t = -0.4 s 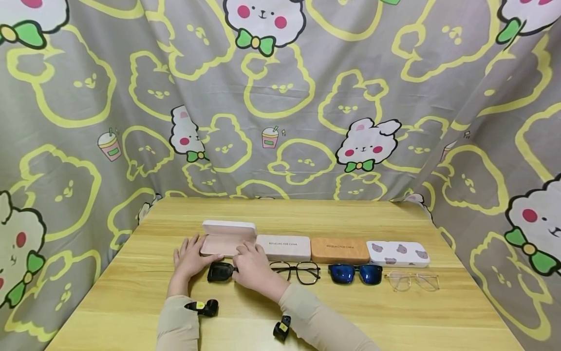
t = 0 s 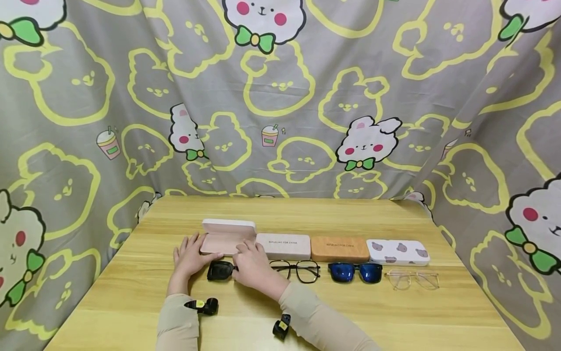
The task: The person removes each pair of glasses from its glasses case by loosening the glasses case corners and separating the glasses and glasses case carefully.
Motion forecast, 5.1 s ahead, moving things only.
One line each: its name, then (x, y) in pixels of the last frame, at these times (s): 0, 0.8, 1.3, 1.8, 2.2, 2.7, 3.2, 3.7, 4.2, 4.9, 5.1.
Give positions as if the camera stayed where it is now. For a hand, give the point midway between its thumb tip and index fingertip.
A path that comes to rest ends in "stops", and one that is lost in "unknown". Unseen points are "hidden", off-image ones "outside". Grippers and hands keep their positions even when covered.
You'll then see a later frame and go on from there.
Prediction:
right hand: (236, 273) (235, 271) (236, 260) (232, 244) (232, 230) (232, 219) (234, 216) (235, 218) (232, 222) (230, 227) (229, 230)

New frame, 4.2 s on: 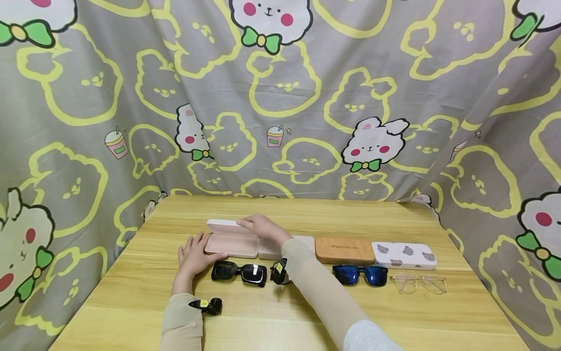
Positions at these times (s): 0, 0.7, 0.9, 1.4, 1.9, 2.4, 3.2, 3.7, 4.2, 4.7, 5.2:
right hand: (237, 222) (234, 227) (233, 230) (233, 233) (232, 238) (231, 245) (232, 248) (233, 249) (234, 249) (234, 249) (240, 240)

